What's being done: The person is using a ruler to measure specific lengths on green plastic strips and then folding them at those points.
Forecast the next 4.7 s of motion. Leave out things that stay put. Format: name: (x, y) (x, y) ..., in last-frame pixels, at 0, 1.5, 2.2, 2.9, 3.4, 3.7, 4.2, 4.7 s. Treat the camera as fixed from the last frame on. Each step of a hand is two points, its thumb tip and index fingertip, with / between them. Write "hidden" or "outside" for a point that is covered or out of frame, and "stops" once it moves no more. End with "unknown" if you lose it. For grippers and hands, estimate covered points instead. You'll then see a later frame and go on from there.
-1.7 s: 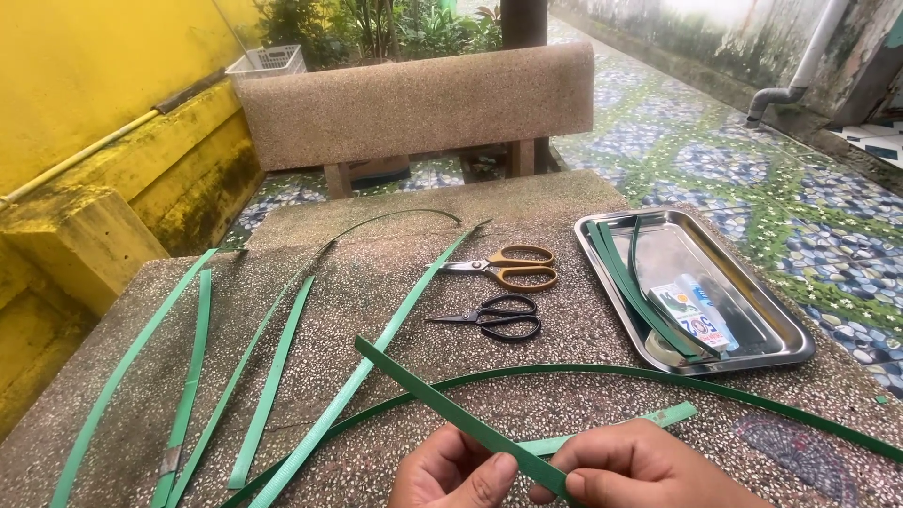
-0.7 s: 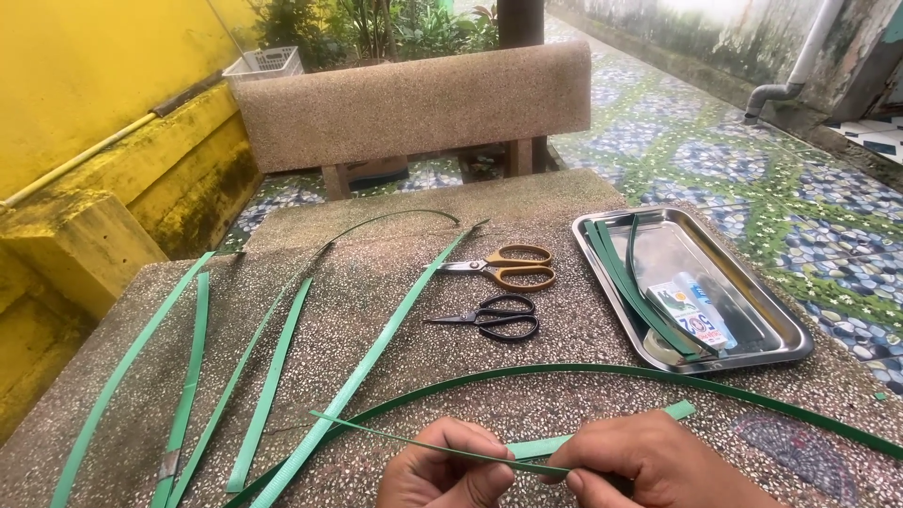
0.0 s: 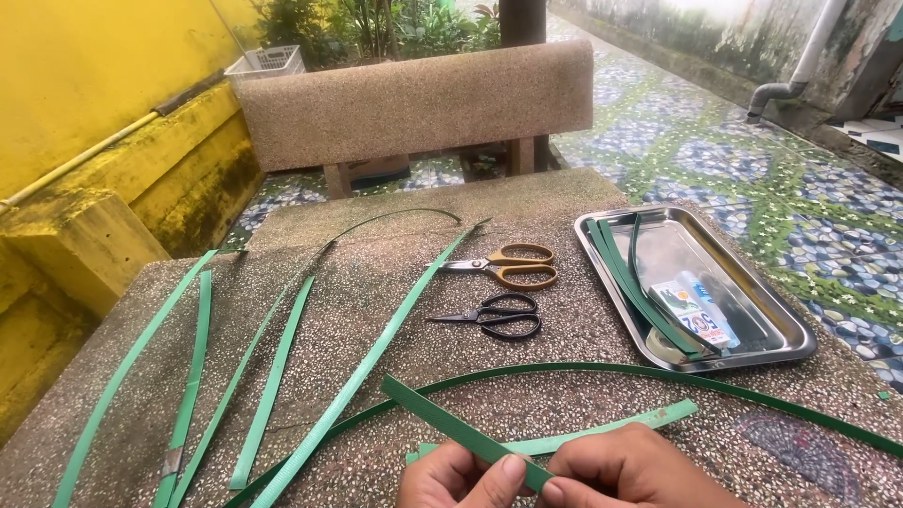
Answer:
short green plastic strip: (501, 454) (513, 456) (537, 470) (545, 475) (553, 478) (551, 481) (546, 474) (570, 434)
left hand: (523, 461)/(524, 469) (533, 477)/(526, 485) (526, 469)/(522, 455) (518, 470)/(510, 457) (513, 464)/(518, 462) (532, 472)/(536, 472) (518, 459)/(531, 464) (452, 433)/(473, 426)
right hand: (538, 484)/outside (539, 471)/(562, 481) (546, 480)/(556, 487) (551, 488)/(604, 495) (552, 485)/(610, 494) (546, 493)/(600, 502) (551, 477)/(591, 495) (582, 451)/(567, 431)

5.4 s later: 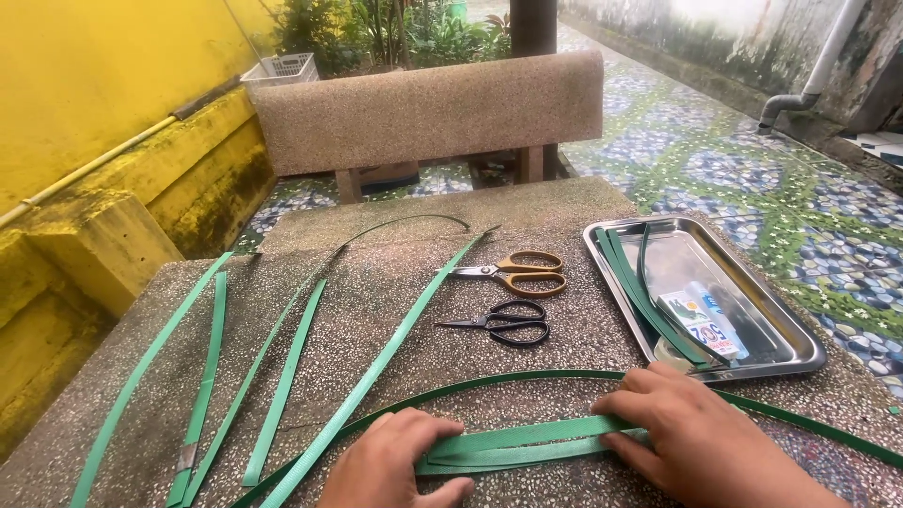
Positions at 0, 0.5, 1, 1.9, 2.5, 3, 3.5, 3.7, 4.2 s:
bunch of short green plastic strips: (536, 452) (531, 450) (527, 452) (537, 449) (534, 444) (531, 446) (532, 422) (531, 420) (527, 415)
left hand: (473, 487)/(465, 430) (460, 479)/(462, 436) (480, 481)/(471, 430) (470, 461)/(468, 433) (466, 458)/(462, 437) (461, 450)/(459, 448) (440, 435)/(442, 431) stops
right hand: (603, 445)/(593, 421) (589, 460)/(580, 436) (578, 466)/(568, 438) (573, 446)/(560, 433) (574, 468)/(557, 438) (569, 469)/(564, 447) (586, 438)/(600, 430) (594, 434)/(608, 440) (598, 427)/(600, 433)

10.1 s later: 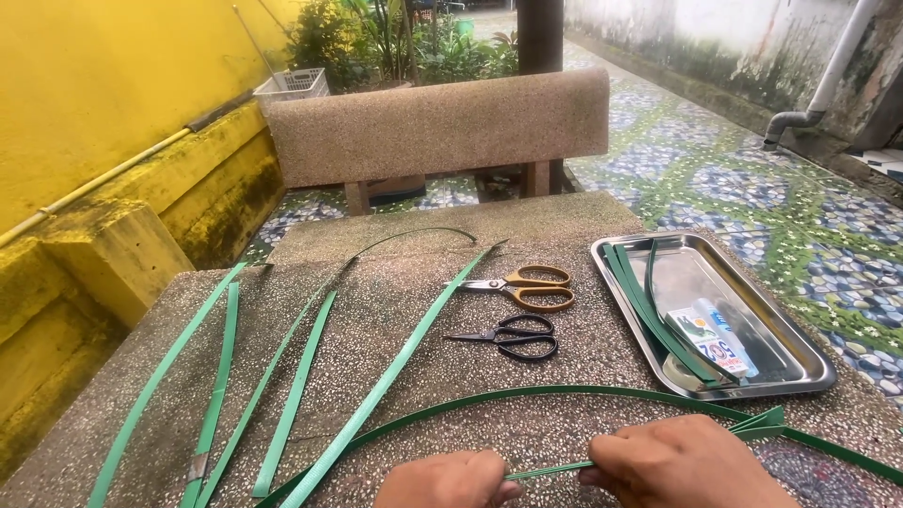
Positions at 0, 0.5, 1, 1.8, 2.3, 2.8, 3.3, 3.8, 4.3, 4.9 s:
bunch of short green plastic strips: (571, 467) (576, 466) (559, 485) (554, 473) (558, 477) (553, 493) (556, 482) (544, 496) (549, 472) (543, 489)
left hand: (530, 492)/(491, 504) (519, 482)/(494, 494) (577, 501)/outside (534, 471)/(520, 500) (580, 489)/outside outside (570, 499)/outside outside (529, 483)/outside (512, 492)/(500, 503)
right hand: (583, 481)/(631, 479) (590, 484)/(630, 488) (546, 506)/(587, 503) (557, 477)/(591, 500) (560, 482)/(594, 496) (559, 503)/outside (558, 484)/(593, 503) outside (554, 477)/(586, 503) outside

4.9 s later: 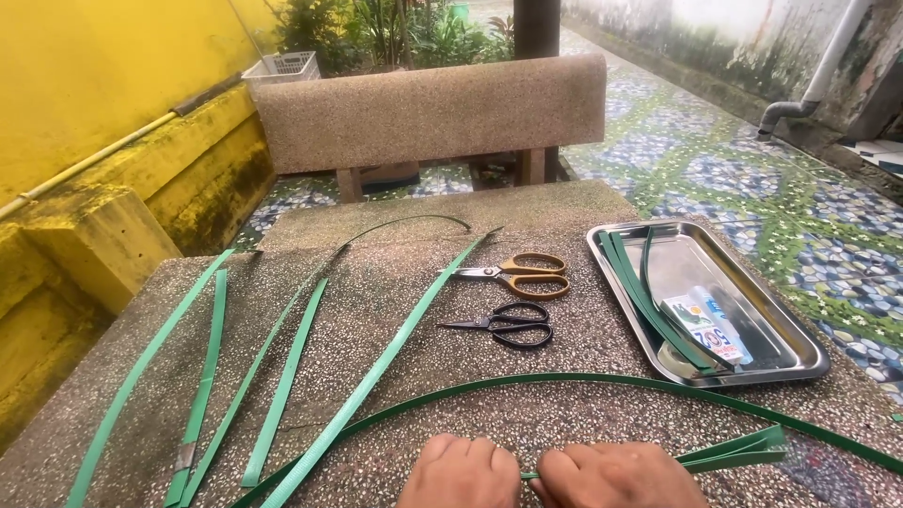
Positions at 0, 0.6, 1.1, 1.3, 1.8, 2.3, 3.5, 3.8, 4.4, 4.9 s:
bunch of short green plastic strips: (536, 476) (541, 454) (537, 472) (540, 472) (539, 452) (536, 465) (540, 470) (537, 463) (533, 452) (539, 468)
left hand: (505, 478)/(493, 489) (526, 459)/(495, 488) (523, 480)/(495, 493) (530, 490)/(496, 498) (517, 452)/(499, 497) (520, 472)/(499, 494) (514, 472)/(503, 483) (527, 468)/(490, 493) (507, 455)/(499, 491) (532, 476)/(495, 493)
right hand: (523, 495)/(569, 505) (551, 461)/(580, 489) (540, 476)/(579, 501) (546, 475)/(580, 493) (556, 463)/(579, 486) (552, 471)/(578, 493) (547, 468)/(578, 491) (556, 467)/(587, 484) (550, 459)/(574, 476) (555, 472)/(586, 488)

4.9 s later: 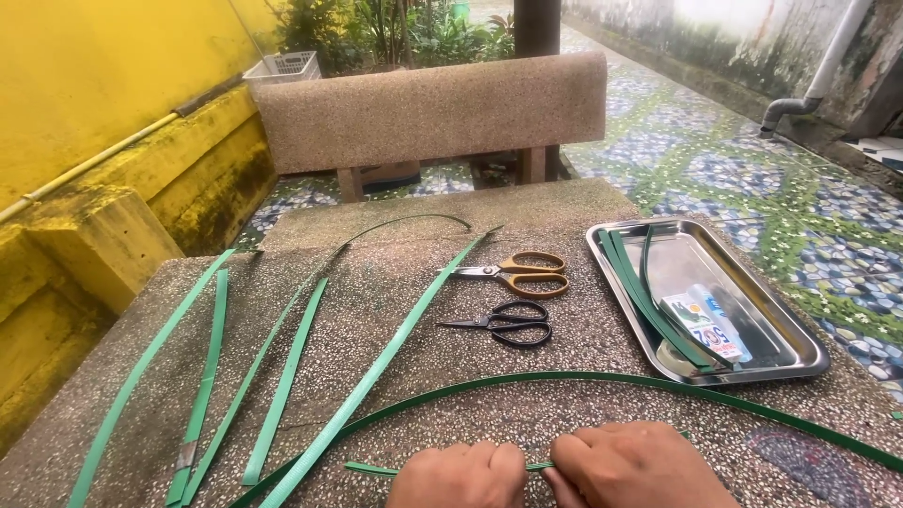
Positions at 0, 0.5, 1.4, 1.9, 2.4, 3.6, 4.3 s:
bunch of short green plastic strips: (536, 466) (533, 454) (533, 451) (526, 462) (528, 471) (518, 467) (518, 465)
left hand: (530, 474)/(493, 491) (528, 453)/(498, 487) (531, 452)/(497, 488) (523, 457)/(491, 484) (527, 470)/(493, 494) (539, 465)/(497, 484) (543, 465)/(500, 488)
right hand: (553, 470)/(583, 485) (545, 457)/(576, 474) (552, 458)/(574, 477) (540, 464)/(570, 482) (552, 471)/(579, 488) (552, 461)/(571, 481) (545, 465)/(568, 473)

